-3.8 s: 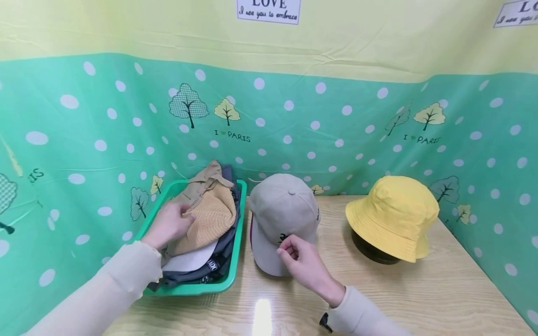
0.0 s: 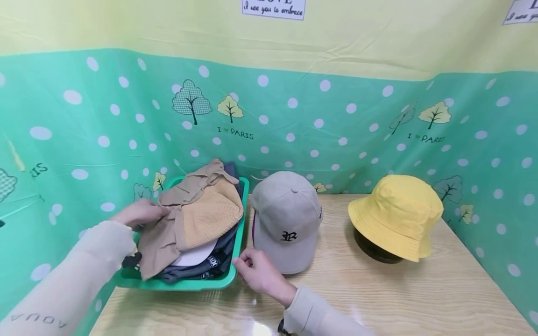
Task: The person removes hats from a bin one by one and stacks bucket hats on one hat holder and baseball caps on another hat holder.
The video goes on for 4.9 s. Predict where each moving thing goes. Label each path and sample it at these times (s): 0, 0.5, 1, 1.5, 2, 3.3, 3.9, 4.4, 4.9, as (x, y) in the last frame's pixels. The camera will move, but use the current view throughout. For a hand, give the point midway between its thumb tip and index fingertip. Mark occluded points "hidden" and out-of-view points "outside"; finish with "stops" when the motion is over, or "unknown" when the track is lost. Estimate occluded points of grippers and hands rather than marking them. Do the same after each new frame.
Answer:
tan sun hat with woven crown: (195, 215) (196, 211) (197, 213) (193, 191) (196, 185) (196, 210) (197, 211) (195, 171) (185, 171)
left hand: (157, 218) (155, 208) (159, 202) (166, 166) (183, 165) (128, 161) (132, 154) (119, 127) (104, 157)
right hand: (231, 268) (231, 267) (232, 254) (212, 189) (212, 164) (251, 244) (260, 247) (251, 217) (245, 213)

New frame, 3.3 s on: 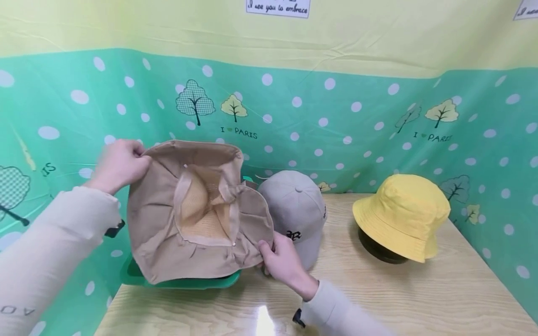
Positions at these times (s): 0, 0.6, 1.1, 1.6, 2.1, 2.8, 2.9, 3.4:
tan sun hat with woven crown: (200, 211) (201, 212) (199, 172) (189, 172) (186, 213) (187, 227) (186, 229) (186, 214)
left hand: (133, 162) (136, 155) (123, 128) (108, 159) (122, 207) (131, 226) (126, 225) (118, 211)
right hand: (256, 245) (265, 247) (255, 218) (250, 213) (249, 215) (246, 226) (244, 223) (251, 208)

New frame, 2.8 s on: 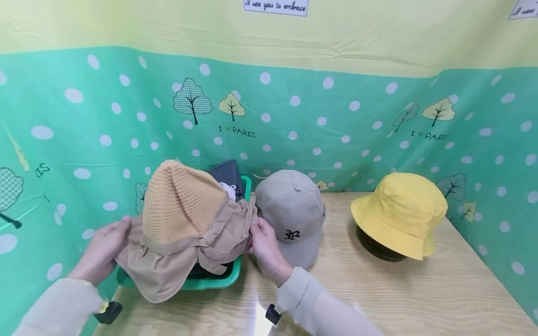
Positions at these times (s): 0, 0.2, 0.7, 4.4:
tan sun hat with woven crown: (185, 228) (183, 229) (183, 215) (399, 222)
left hand: (127, 227) (123, 226) (114, 212) (340, 237)
right hand: (244, 226) (243, 223) (250, 207) (455, 238)

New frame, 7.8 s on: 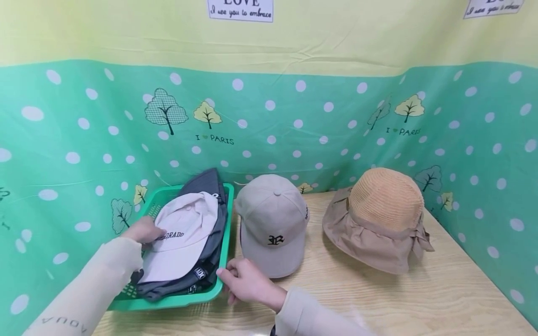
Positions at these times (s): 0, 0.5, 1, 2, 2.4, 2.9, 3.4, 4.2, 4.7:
white Colorado baseball cap: (181, 233) (180, 234) (177, 234) (177, 232) (187, 238) (191, 241) (190, 234) (256, 203) (273, 206)
left hand: (153, 236) (149, 239) (142, 236) (136, 231) (147, 236) (146, 249) (147, 243) (223, 208) (244, 214)
right hand: (214, 279) (214, 274) (214, 274) (220, 262) (216, 248) (222, 244) (227, 236) (290, 214) (301, 222)

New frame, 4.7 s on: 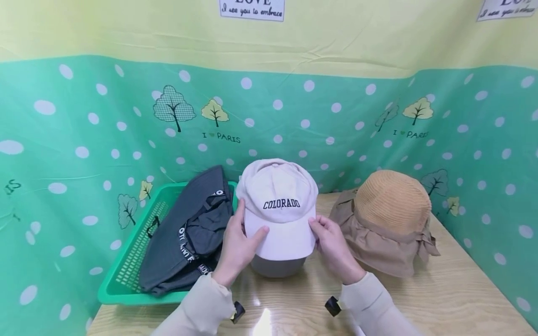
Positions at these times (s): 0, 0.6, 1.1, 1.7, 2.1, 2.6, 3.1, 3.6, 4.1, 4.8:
white Colorado baseball cap: (279, 206) (278, 223) (277, 215) (276, 226) stops
left hand: (250, 213) (251, 237) (248, 227) (250, 243) (250, 247) (249, 252) (252, 268) (252, 276) (221, 249) (189, 213)
right hand: (306, 223) (304, 243) (303, 238) (301, 244) (299, 245) (300, 249) (305, 259) (289, 266) (268, 267) (242, 273)

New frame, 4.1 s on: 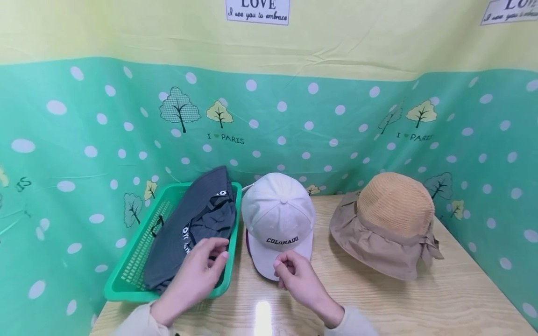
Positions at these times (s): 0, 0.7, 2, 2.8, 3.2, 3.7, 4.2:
dark gray bucket hat with lettered band: (192, 226) (192, 226) (197, 226) (194, 229) (190, 234) stops
left hand: (225, 249) (193, 213) (172, 206) (171, 207) (163, 203) (153, 194) (152, 199)
right hand: (271, 268) (245, 273) (220, 289) stops

